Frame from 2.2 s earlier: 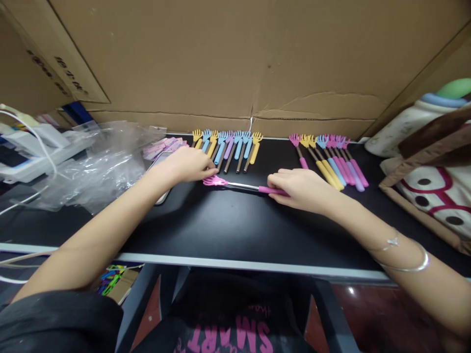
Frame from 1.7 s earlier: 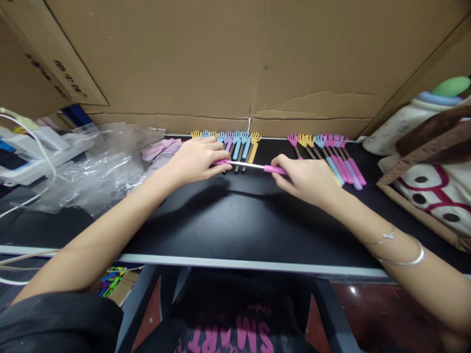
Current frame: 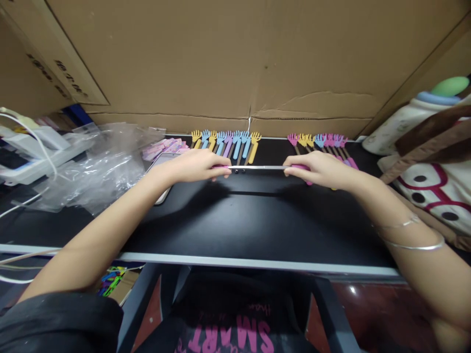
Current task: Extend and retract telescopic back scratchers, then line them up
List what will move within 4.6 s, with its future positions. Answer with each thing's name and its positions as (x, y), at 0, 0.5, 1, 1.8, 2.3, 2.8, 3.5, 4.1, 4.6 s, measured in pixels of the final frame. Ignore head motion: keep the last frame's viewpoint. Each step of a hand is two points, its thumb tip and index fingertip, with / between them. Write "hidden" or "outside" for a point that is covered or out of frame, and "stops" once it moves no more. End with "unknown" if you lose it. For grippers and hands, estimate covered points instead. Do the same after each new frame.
pink telescopic back scratcher: (259, 168) (264, 163) (275, 158) (276, 157) (271, 155) (266, 158) (262, 137) (265, 142) (267, 156)
left hand: (230, 171)/(220, 179) (222, 170)/(210, 179) (205, 162)/(196, 171) (197, 159)/(193, 163) (179, 154)/(180, 152) (173, 157)/(173, 159) (170, 130)/(172, 133) (168, 140)/(170, 137) (177, 149)/(172, 148)
right hand: (286, 171)/(288, 177) (302, 167)/(306, 176) (344, 166)/(351, 174) (362, 167)/(370, 176) (367, 167)/(378, 176) (355, 167)/(362, 175) (348, 151)/(348, 146) (351, 153)/(352, 148) (353, 171)/(355, 169)

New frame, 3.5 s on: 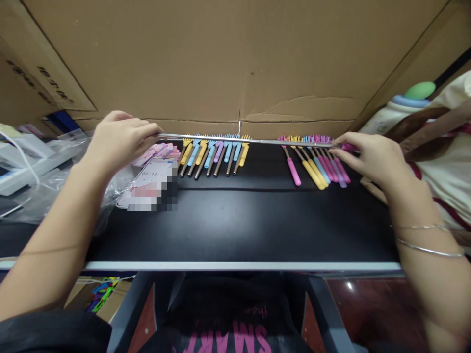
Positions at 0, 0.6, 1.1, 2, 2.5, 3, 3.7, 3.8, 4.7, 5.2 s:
pink telescopic back scratcher: (250, 140) (253, 145) (256, 158) (249, 153) (253, 145) (241, 139) (249, 146) (249, 146) (245, 154) (259, 165)
left hand: (158, 135)/(161, 138) (157, 145)/(160, 142) (166, 154)/(161, 153) (148, 140)/(142, 142) (143, 138)/(136, 129) (123, 122)/(111, 111) (135, 134)/(134, 129) (137, 134)/(136, 130) (169, 153)/(161, 141) (196, 168)/(193, 161)
right hand: (331, 152)/(332, 147) (334, 154)/(336, 149) (337, 171)/(339, 169) (345, 171)/(342, 167) (373, 157)/(375, 149) (361, 140)/(368, 142) (370, 141)/(376, 143) (368, 141)/(376, 145) (339, 159)/(343, 156) (318, 165)/(323, 163)

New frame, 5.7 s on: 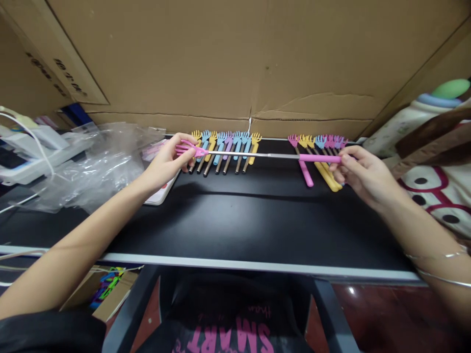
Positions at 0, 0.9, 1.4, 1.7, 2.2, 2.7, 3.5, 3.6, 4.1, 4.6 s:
pink telescopic back scratcher: (259, 155) (266, 174) (267, 173) (266, 176) (264, 177) (262, 168) (260, 153) (261, 154) (251, 151) (259, 177)
left hand: (199, 150)/(196, 146) (224, 173)/(217, 164) (225, 178)/(224, 168) (223, 179)/(225, 171) (234, 175)/(233, 171) (251, 166)/(237, 172) (121, 135)/(116, 147) (126, 139)/(125, 148) (158, 146)/(157, 150) (239, 176)/(229, 179)
right hand: (341, 159)/(340, 158) (315, 177)/(299, 173) (312, 177)/(298, 175) (308, 181)/(297, 176) (276, 183)/(270, 177) (273, 172)/(276, 171) (384, 178)/(387, 172) (385, 178)/(388, 172) (337, 163)/(339, 160) (271, 178)/(281, 180)

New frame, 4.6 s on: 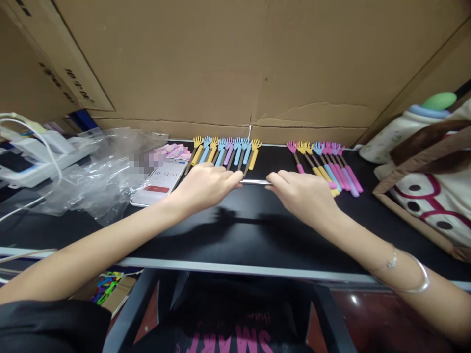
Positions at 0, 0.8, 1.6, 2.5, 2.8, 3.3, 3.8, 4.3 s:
pink telescopic back scratcher: (258, 182) (266, 164) (257, 163) (263, 181) (264, 182) (261, 161) (262, 163) (261, 168)
left hand: (239, 182)/(228, 184) (151, 152)/(140, 155) (167, 157)/(165, 158) (246, 180)/(240, 179) (248, 180)/(242, 181) (180, 152)/(172, 160) (135, 151)/(119, 157) (186, 161)/(182, 160)
right hand: (269, 184)/(279, 186) (372, 179)/(378, 175) (338, 175)/(341, 172) (273, 184)/(282, 187) (271, 185)/(279, 186) (328, 173)/(339, 174) (385, 178)/(388, 175) (327, 177)/(331, 177)

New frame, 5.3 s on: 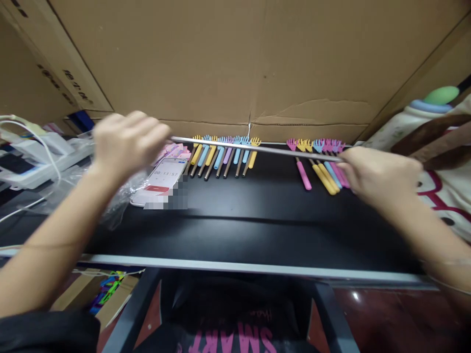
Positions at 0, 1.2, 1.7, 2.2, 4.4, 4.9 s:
pink telescopic back scratcher: (258, 148) (266, 155) (266, 170) (263, 176) (277, 169) (234, 150)
left hand: (170, 141)/(158, 150) (117, 147)/(116, 153) (231, 168)/(218, 171) (249, 176)/(236, 176) (115, 151)/(106, 146) (96, 128)/(76, 121)
right hand: (330, 168)/(339, 170) (394, 171)/(402, 167) (290, 174)/(300, 177) (272, 180)/(277, 177) unknown

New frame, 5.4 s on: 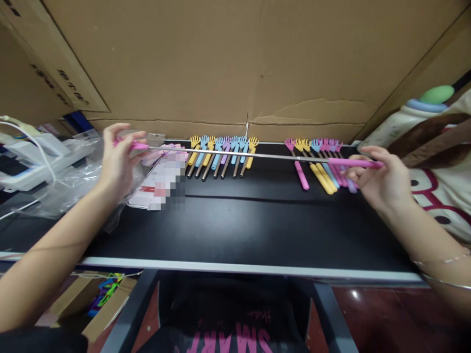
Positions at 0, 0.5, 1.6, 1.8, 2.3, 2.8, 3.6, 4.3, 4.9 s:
pink telescopic back scratcher: (249, 155) (256, 165) (264, 182) (265, 180) (277, 187) (280, 190) (259, 164) (254, 165) (262, 182)
left hand: (140, 139)/(128, 129) (195, 173)/(183, 135) (217, 186)/(225, 175) (221, 183)/(227, 174) (243, 184)/(243, 181) (227, 179)/(227, 181) (132, 156)/(130, 161) (118, 156)/(116, 164) (226, 176)/(217, 182)
right hand: (367, 157)/(366, 152) (341, 165)/(333, 154) (302, 186)/(292, 182) (301, 186)/(294, 182) (266, 187)/(272, 188) (278, 187)/(277, 188) (372, 177)/(375, 174) (371, 178)/(372, 173) (286, 183)/(286, 188)

